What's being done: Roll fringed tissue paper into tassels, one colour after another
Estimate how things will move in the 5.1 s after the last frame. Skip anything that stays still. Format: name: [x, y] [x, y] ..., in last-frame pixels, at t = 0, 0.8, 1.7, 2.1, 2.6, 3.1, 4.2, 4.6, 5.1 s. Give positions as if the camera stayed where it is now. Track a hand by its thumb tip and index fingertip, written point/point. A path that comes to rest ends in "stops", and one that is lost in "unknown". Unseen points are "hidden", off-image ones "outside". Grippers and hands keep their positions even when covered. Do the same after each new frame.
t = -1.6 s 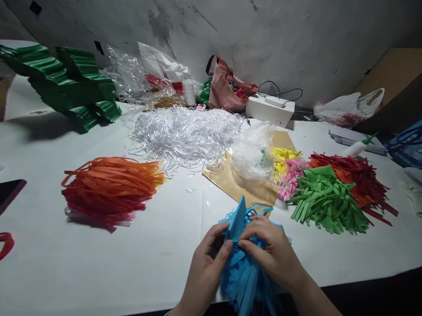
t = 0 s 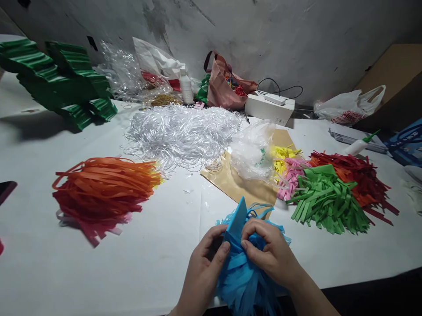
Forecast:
left hand: [230, 240]/[231, 230] [229, 241]/[231, 226] [230, 243]/[233, 227] [229, 243]/[231, 226] [230, 242]/[231, 225] [230, 244]/[231, 227] [227, 250]/[236, 237] [229, 249]/[235, 236] [240, 249]/[237, 232]
right hand: [244, 242]/[246, 248] [252, 237]/[247, 242] [247, 237]/[242, 242] [243, 235]/[243, 244] [252, 244]/[239, 243] [248, 239]/[239, 246] [257, 245]/[251, 255] [258, 251]/[247, 251] [254, 245]/[250, 254]

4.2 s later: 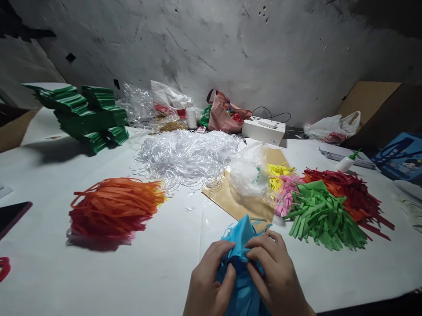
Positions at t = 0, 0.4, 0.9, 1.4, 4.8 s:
left hand: [228, 262]/[236, 249] [229, 261]/[235, 249] [239, 261]/[236, 245] [234, 261]/[239, 252] unknown
right hand: [254, 254]/[248, 264] [255, 259]/[245, 260] [252, 255]/[248, 264] [257, 255]/[249, 258] [292, 272]/[286, 214]

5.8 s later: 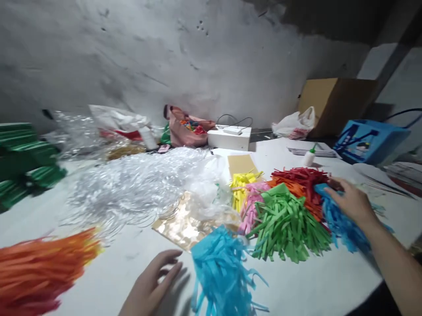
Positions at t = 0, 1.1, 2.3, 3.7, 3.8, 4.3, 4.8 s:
blue fringed tissue paper stack: [346, 219] [325, 216] stops
light blue fringed tissue sheet: [221, 268] [154, 297] [165, 290] [166, 292] [167, 289] [171, 285] [180, 246]
left hand: [188, 259]/[189, 249] [154, 273]/[160, 276] [145, 287]/[159, 281] [154, 287]/[160, 288] [153, 291]/[160, 294] [157, 312]/outside [173, 300]/[189, 290]
right hand: [315, 191]/[312, 185] [165, 262]/[154, 258] [172, 283]/[176, 279] [177, 252]/[178, 261] [179, 249]/[179, 256] [197, 255]/[189, 256] [213, 209]/[203, 201]

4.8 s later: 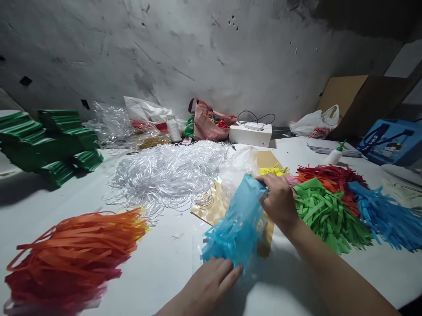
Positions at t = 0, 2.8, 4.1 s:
light blue fringed tissue sheet: [236, 224] [219, 288] [226, 270]
right hand: [264, 192]/[253, 184] [242, 298]/[230, 280] [238, 249]/[245, 265]

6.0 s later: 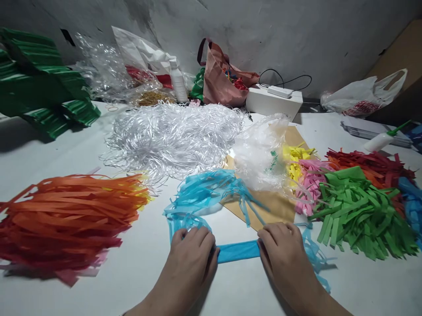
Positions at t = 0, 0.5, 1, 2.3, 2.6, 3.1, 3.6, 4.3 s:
light blue fringed tissue sheet: [238, 251] [236, 255] [237, 253] [232, 251] [233, 250] [235, 251] [238, 248] [245, 273]
left hand: [212, 244]/[214, 254] [223, 257]/[229, 261] [216, 255]/[220, 265] [222, 247]/[226, 256] [222, 249]/[227, 255] [219, 249]/[221, 258] [219, 246]/[225, 255] [242, 280]/[248, 284]
right hand: [262, 239]/[258, 246] [243, 257]/[244, 266] [258, 245]/[257, 255] [239, 255]/[238, 261] [244, 248]/[242, 257] [253, 242]/[250, 251] [254, 238]/[249, 248] [263, 274]/[247, 266]

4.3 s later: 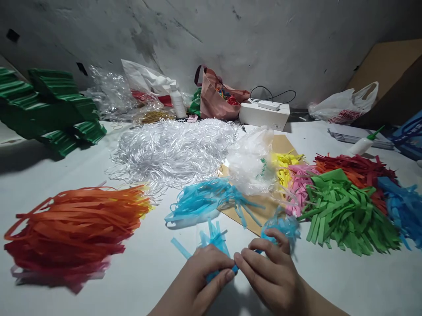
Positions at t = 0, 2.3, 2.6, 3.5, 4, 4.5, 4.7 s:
light blue fringed tissue sheet: [235, 267] hidden [279, 228] [266, 237] [227, 253] stops
left hand: [232, 273]/[238, 278] [260, 173]/[258, 170] [255, 172]/[258, 172] [243, 240]/[236, 231] [221, 256]/[218, 251] [223, 253]/[223, 254] [224, 254]/[224, 255]

